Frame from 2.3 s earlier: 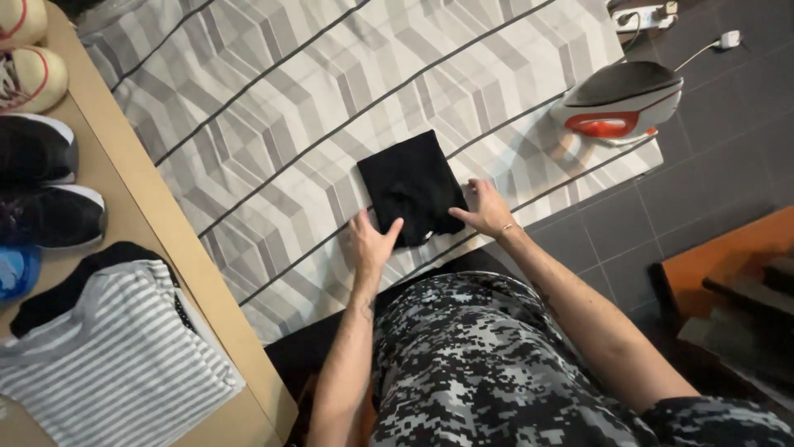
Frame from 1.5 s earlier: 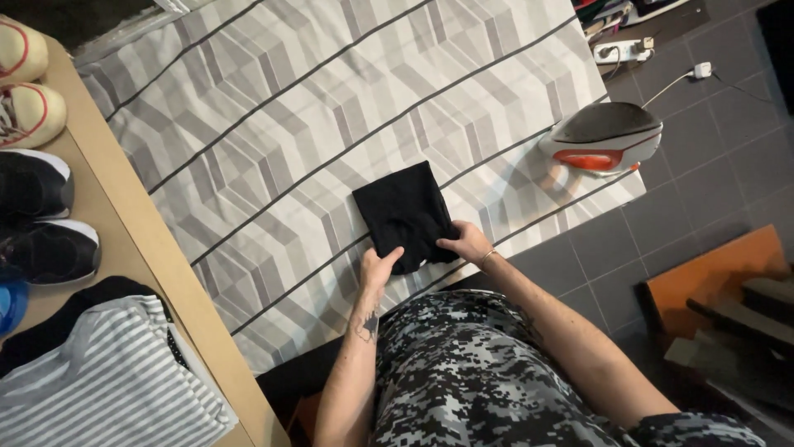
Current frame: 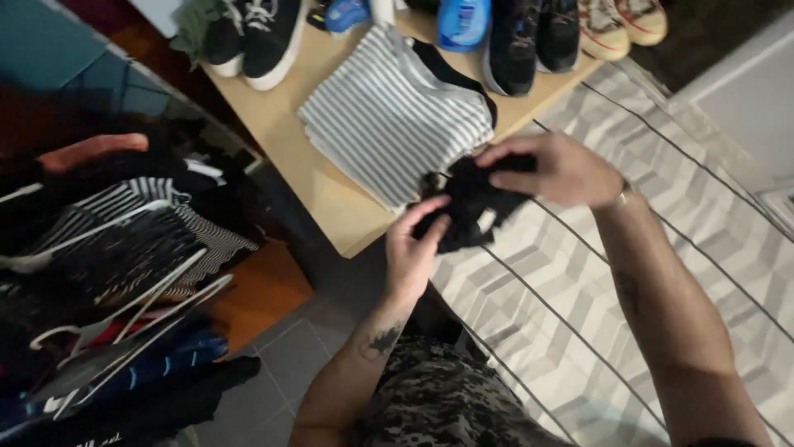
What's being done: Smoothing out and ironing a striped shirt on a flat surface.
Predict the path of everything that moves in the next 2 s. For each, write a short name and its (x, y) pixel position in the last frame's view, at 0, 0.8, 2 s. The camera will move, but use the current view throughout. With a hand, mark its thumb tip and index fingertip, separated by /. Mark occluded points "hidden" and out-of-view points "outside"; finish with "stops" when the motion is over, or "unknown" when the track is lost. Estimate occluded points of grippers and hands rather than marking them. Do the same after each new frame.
folded black shirt: (478, 199) (373, 115) (380, 106)
left hand: (447, 216)/(445, 196) (424, 157)/(435, 136) (388, 61)/(381, 44)
right hand: (490, 182)/(477, 163) (416, 68)/(429, 53) (423, 97)/(452, 96)

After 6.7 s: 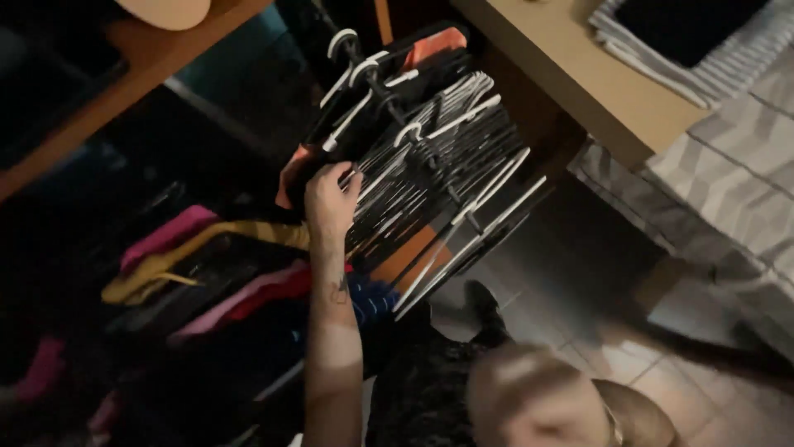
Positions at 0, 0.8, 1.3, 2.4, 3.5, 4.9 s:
black-and-white striped V-neck shirt: (416, 137) (416, 137) (416, 137) (358, 182) (371, 279) outside
left hand: (358, 171)/(352, 162) (339, 157)/(333, 163) (343, 161)/(338, 154) (296, 223)/(297, 230) (357, 255)/(364, 257) (565, 374)/(592, 388)

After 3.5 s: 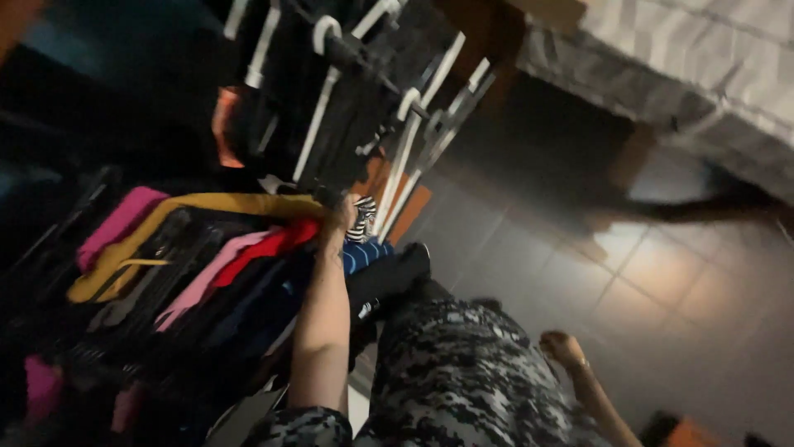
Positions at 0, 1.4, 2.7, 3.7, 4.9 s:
black-and-white striped V-neck shirt: (361, 221) (631, 285) (768, 251) outside outside
left hand: (341, 205)/(349, 207) (570, 226)/(599, 231) (661, 134)/(676, 133) (793, 186)/(769, 191) outside
right hand: (545, 337)/(541, 337) (678, 297)/(681, 296) outside outside outside

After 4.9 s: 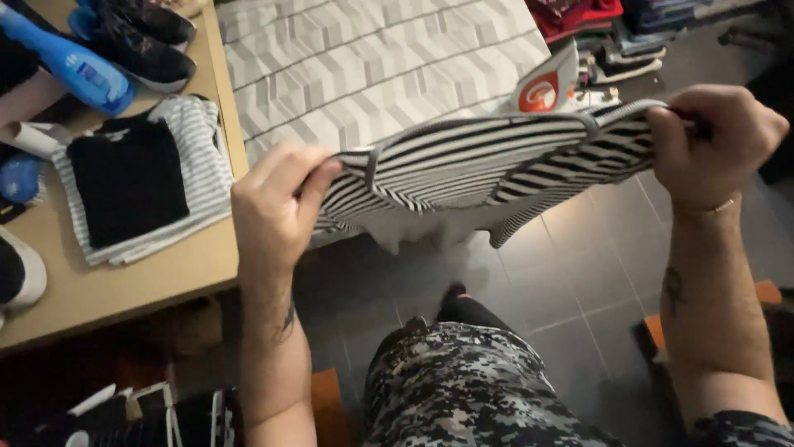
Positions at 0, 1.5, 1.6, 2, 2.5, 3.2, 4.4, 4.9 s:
black-and-white striped V-neck shirt: (465, 180) (381, 47) (379, 49) (386, 81) (387, 72) (391, 80) outside outside
left hand: (336, 160)/(332, 155) (320, 9)/(314, 6) (327, 40)/(318, 32) (377, 164)/(359, 149) (368, 163)/(352, 153) (364, 172)/(358, 165) outside outside

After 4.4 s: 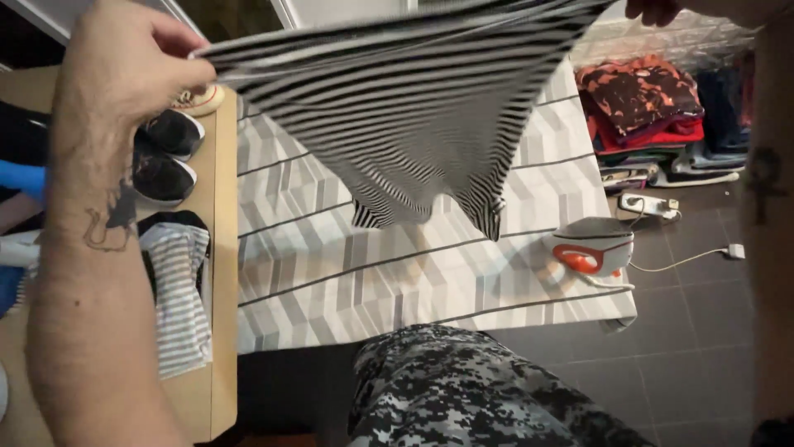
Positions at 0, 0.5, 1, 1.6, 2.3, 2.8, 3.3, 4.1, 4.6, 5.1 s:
black-and-white striped V-neck shirt: (403, 124) (399, 86) (378, 17) (405, 164) (408, 198) (406, 205) (406, 202) (408, 195) (412, 197) (418, 183)
left hand: (204, 75)/(212, 57) (241, 26)/(238, 18) outside (332, 255)/(341, 248) (339, 304)/(341, 294) (339, 313)/(342, 308) (363, 304)/(365, 287) (445, 166)/(450, 157) (452, 130)/(455, 125) (445, 111)/(454, 115)

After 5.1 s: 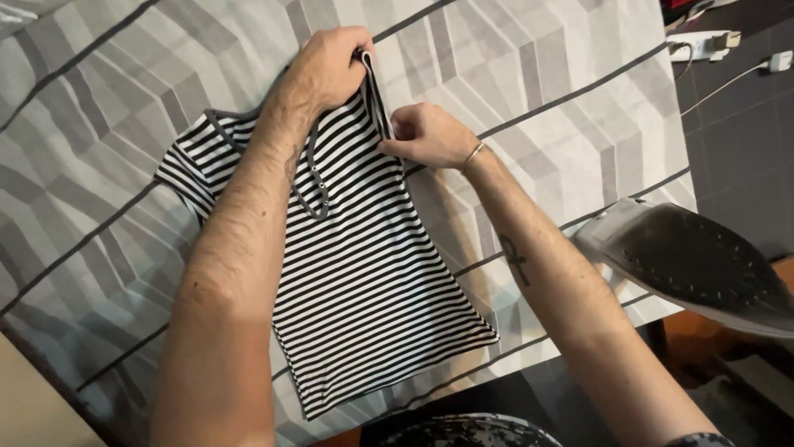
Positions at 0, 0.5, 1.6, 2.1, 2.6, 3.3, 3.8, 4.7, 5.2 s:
black-and-white striped V-neck shirt: (347, 242) (346, 241) (325, 237) (328, 232) (315, 240) (339, 235) stops
left hand: (350, 62)/(371, 61) (362, 58)/(381, 52) (210, 243)/(187, 240) (222, 224)/(208, 228) (186, 246)/(176, 247) (327, 311)/(304, 287) (327, 353)/(295, 325) (339, 424)/(303, 411) outside/(306, 432)
right hand: (378, 146)/(408, 142) (405, 146)/(413, 133) (238, 157)/(239, 146) unknown

